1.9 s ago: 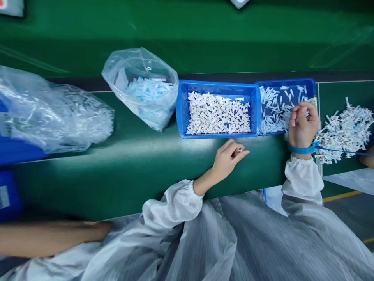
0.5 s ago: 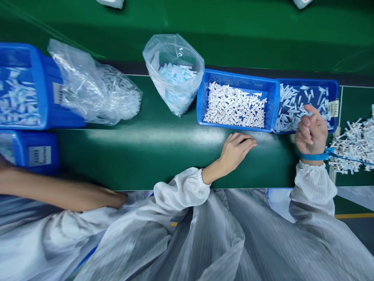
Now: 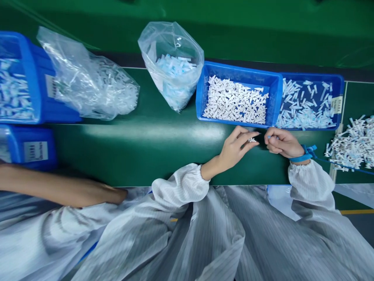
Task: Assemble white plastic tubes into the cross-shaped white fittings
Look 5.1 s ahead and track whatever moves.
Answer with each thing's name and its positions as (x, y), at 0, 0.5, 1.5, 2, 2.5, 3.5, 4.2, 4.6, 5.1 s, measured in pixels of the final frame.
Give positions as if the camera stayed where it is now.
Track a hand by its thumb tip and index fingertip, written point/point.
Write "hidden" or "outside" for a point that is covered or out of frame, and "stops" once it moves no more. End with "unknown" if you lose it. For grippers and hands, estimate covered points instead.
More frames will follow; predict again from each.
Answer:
handful of bluish-white plastic tubes: (273, 139) (271, 142) (271, 142) (271, 142) (272, 143) (271, 143) (268, 144) (268, 144) hidden
left hand: (258, 145)/(258, 135) (260, 149)/(256, 145) (255, 143)/(263, 134) (256, 142)/(257, 140) (258, 143)/(258, 143) (255, 141)/(256, 143) (250, 140)/(251, 147) (247, 141)/(253, 146) (249, 139)/(251, 145)
right hand: (269, 139)/(267, 143) (263, 145)/(258, 147) (264, 145)/(266, 143) (262, 144)/(261, 142) (262, 143)/(260, 142) (260, 142)/(258, 145) (256, 140)/(255, 146) stops

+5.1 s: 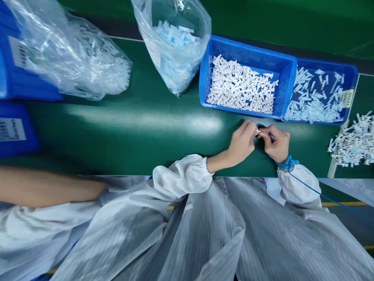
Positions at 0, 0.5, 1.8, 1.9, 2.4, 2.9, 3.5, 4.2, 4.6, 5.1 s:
white cross-shaped fitting: (257, 131) (255, 130) (259, 123) (258, 126) (261, 128) stops
white cross-shaped fitting: hidden hidden hidden hidden hidden hidden (251, 137) (252, 133) (253, 131) (252, 127)
handful of bluish-white plastic tubes: hidden hidden hidden hidden (285, 152) (281, 145) (263, 151) hidden hidden hidden
bluish-white plastic tube: (262, 133) (261, 131) (269, 124) (263, 132) (261, 136) stops
left hand: (253, 131)/(255, 137) (254, 128)/(254, 135) (263, 126)/(259, 124) (260, 130)/(257, 122) (264, 98)/(263, 90) (262, 82)/(260, 84) (255, 142)/(252, 138) (257, 135)/(252, 134) (257, 134)/(255, 132) (256, 131)/(255, 129)
right hand: (260, 132)/(258, 136) (259, 130)/(257, 135) (282, 127)/(279, 117) (285, 131)/(281, 122) (283, 148)/(286, 141) (279, 143)/(275, 139) (253, 152)/(251, 159) (231, 171)/(229, 172) (225, 169)/(229, 168) (224, 162)/(225, 160)

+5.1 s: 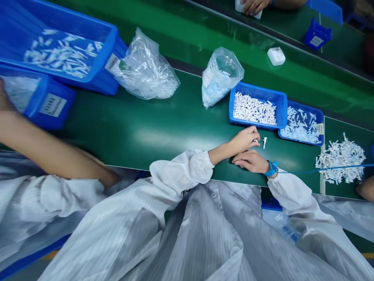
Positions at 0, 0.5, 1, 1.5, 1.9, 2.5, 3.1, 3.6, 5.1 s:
handful of bluish-white plastic tubes: hidden hidden (256, 148) (266, 143) (265, 140) (270, 142) stops
left hand: (258, 144)/(257, 143) (254, 141)/(254, 144) (254, 140)/(252, 142) (259, 135)/(252, 135) (259, 141)/(257, 141) (259, 145)/(258, 143) (260, 147)/(257, 146) (261, 149)/(258, 149) (261, 147)/(259, 145)
right hand: (234, 163)/(232, 166) (249, 153)/(246, 159) (251, 153)/(250, 152) (260, 144)/(258, 145) (265, 142)/(262, 145) (264, 144)/(261, 144) stops

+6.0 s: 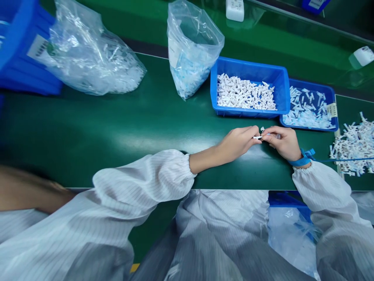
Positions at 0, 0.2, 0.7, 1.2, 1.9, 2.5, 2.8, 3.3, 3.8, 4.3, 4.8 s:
white cross-shaped fitting: (257, 137) (256, 138) (254, 137) (256, 137) (255, 140) (256, 139) (256, 140) (254, 143) (257, 151) (256, 146) (260, 139)
bluish-white plastic tube: (262, 137) (261, 137) (259, 137) (262, 138) (260, 141) (260, 139) (260, 140) (262, 142) (263, 151) (261, 148) (263, 145)
left hand: (262, 142)/(255, 141) (260, 141)/(255, 141) (261, 140)/(254, 140) (263, 142)/(256, 141) (262, 144)/(256, 144) (262, 142)/(254, 144) (261, 144)/(256, 144) (260, 146)/(257, 146) (261, 153)/(255, 153) (256, 146)/(257, 144) (256, 143)/(265, 144)
right hand: (260, 136)/(260, 138) (260, 135)/(259, 137) (257, 134)/(257, 137) (263, 139)/(257, 139) (259, 139)/(256, 145) (258, 137)/(256, 141) (259, 140)/(256, 142) (264, 144)/(258, 139) (291, 119)/(279, 124) (282, 142)/(271, 150) (291, 158)/(281, 162)

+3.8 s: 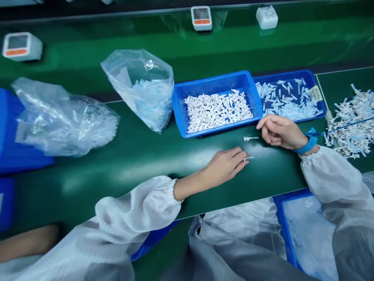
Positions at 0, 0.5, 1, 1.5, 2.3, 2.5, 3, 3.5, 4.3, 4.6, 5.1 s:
white cross-shaped fitting: (245, 159) (243, 154) (243, 149) (242, 147) (242, 147) (242, 147) hidden hidden hidden hidden hidden
handful of bluish-white plastic tubes: hidden hidden hidden (265, 151) (264, 149) (263, 149) (260, 147) (255, 145) hidden hidden (257, 135)
left hand: (247, 162)/(245, 161) (241, 156)/(243, 152) (239, 155)/(247, 153) (247, 114)/(246, 114) unknown
right hand: (265, 123)/(257, 129) (262, 148)/(257, 156) (273, 167)/(269, 168) (270, 162)/(268, 162) (263, 158)/(259, 160) (267, 162)/(260, 159) (259, 154)/(259, 152) (255, 149)/(252, 155) (253, 141)/(254, 145) (253, 131)/(250, 133) (251, 138)/(250, 132)

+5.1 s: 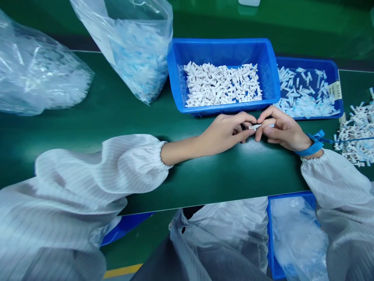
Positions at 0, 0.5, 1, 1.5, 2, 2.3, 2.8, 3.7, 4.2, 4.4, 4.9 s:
white cross-shaped fitting: (254, 127) (253, 131) (252, 133) (251, 130) (254, 133) (254, 134) (252, 133) (250, 134) (252, 132) (252, 132) (249, 134)
left hand: (257, 131)/(257, 126) (256, 135)/(254, 134) (256, 138)/(253, 139) (254, 134)/(253, 135) (256, 138)/(255, 138) (257, 139)/(255, 138) (256, 136)/(253, 137) (259, 140)/(251, 140) (259, 138)/(254, 137) (256, 137)/(253, 137) (252, 138)/(251, 139)
right hand: (263, 127)/(261, 122) (256, 131)/(257, 129) (256, 132)/(257, 134) (256, 131)/(254, 132) (258, 133)/(258, 131) (259, 133)/(259, 131) (257, 132)/(256, 132) (251, 134)/(252, 137) (257, 136)/(257, 131) (256, 131)/(256, 135) (254, 129)/(253, 136)

